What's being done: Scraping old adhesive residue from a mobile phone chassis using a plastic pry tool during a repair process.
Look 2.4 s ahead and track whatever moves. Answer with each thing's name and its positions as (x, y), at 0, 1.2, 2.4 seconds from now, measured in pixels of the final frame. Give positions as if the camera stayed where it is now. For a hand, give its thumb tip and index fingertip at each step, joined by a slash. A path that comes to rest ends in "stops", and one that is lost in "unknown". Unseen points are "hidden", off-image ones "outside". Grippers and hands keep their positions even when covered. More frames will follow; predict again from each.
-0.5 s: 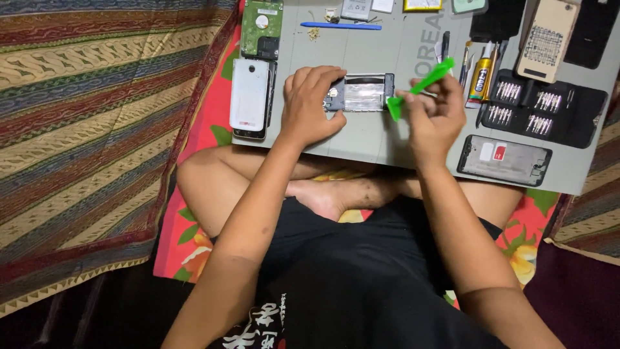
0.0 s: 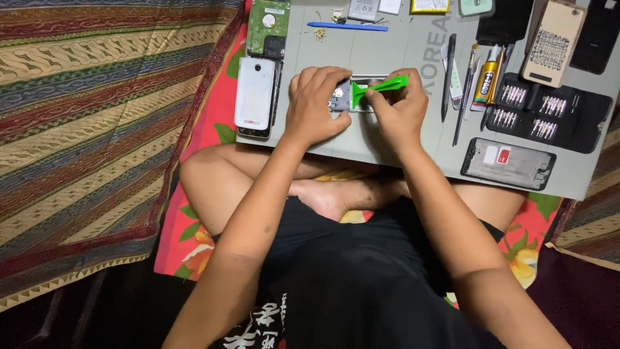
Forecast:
green plastic pry tool: (379, 88) (411, 91) (382, 91)
right hand: (371, 90)/(387, 81) (407, 93)/(418, 86) (379, 99)/(382, 94)

